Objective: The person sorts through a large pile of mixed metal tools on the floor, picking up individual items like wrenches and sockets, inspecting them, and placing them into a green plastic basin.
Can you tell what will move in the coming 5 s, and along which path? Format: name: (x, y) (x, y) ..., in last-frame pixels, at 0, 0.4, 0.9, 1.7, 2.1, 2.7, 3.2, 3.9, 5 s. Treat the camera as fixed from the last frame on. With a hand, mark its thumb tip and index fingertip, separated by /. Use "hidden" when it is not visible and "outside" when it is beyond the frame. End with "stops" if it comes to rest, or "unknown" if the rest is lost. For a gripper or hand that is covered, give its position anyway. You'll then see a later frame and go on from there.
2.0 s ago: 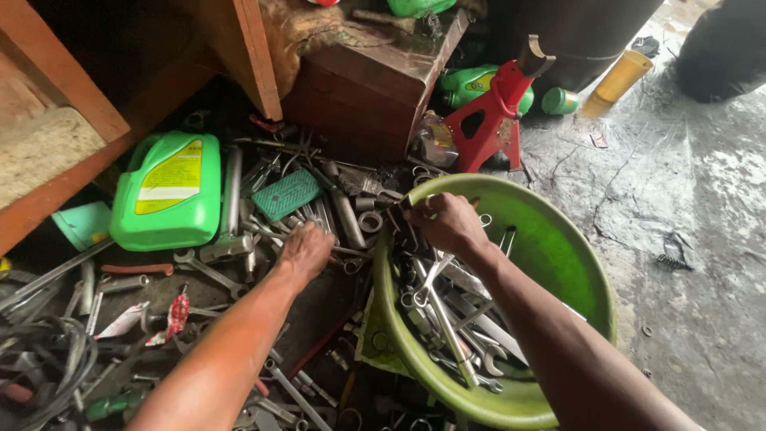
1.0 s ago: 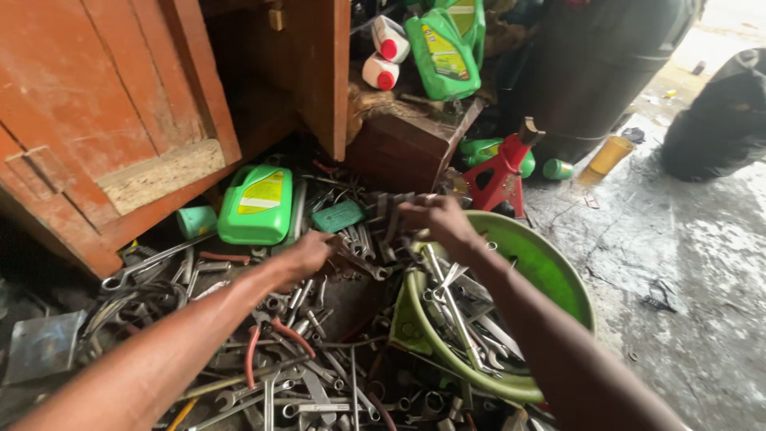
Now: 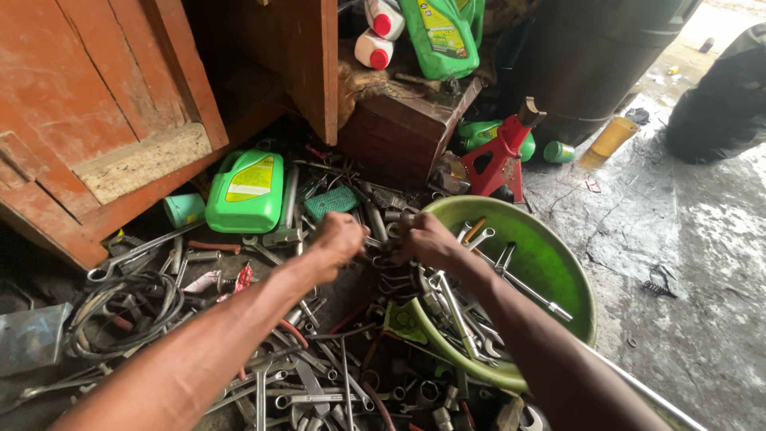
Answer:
bunch of dark metal tools on a loop: (399, 273) (412, 256) (426, 249) (385, 255) (382, 269) (395, 254) (375, 248) (387, 239) (371, 247)
small silver open-ended wrench: (372, 244) (392, 251) hidden hidden hidden (374, 247) hidden hidden (315, 238)
left hand: (364, 233)/(365, 244) (378, 253)/(379, 262) (369, 274)/(369, 287) (361, 253)/(371, 266) (364, 263)/(365, 271) (366, 257)/(366, 276) (356, 227)/(361, 242) (358, 260)/(363, 272) (317, 259)/(317, 269)
right hand: (395, 228)/(400, 250) (421, 236)/(421, 226) (441, 222)/(437, 213) (380, 226)/(379, 222) (373, 233)/(368, 242) (403, 225)/(400, 225) (377, 242)/(386, 250) (407, 209)/(399, 210) (384, 217)/(379, 227)

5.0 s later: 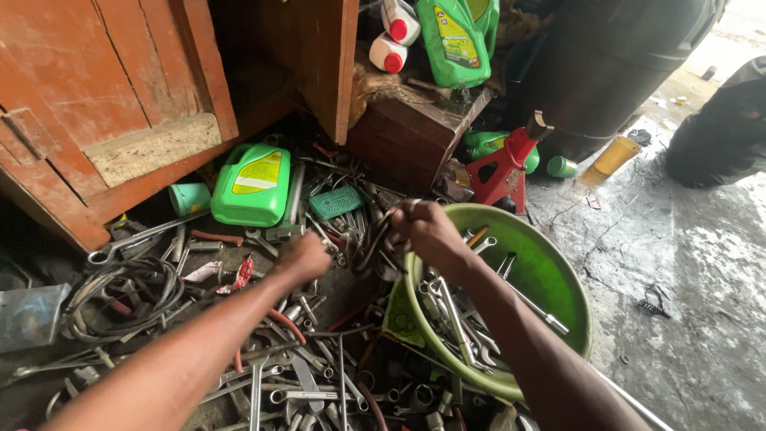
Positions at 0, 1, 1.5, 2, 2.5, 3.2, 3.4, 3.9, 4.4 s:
bunch of dark metal tools on a loop: (379, 247) (383, 269) (390, 262) (365, 279) (402, 280) (378, 282) (381, 287) (418, 244) (503, 237)
small silver open-ended wrench: (321, 235) (367, 234) (331, 234) (352, 223) (374, 249) (361, 232) (358, 238) (358, 274) hidden
left hand: (322, 255)/(322, 265) (369, 234)/(363, 230) (332, 228)/(336, 225) (353, 219)/(353, 217) (377, 239)/(380, 239) (352, 226)/(354, 223) (358, 234)/(351, 229) (354, 253)/(357, 256) (400, 210)/(395, 228)
right hand: (394, 218)/(388, 227) (381, 223)/(398, 213) (415, 215)/(424, 200) (377, 237)/(401, 211) (419, 220)/(430, 203) (375, 236)/(393, 215) (372, 233)/(389, 216) (459, 196)/(468, 176) (546, 180)/(548, 163)

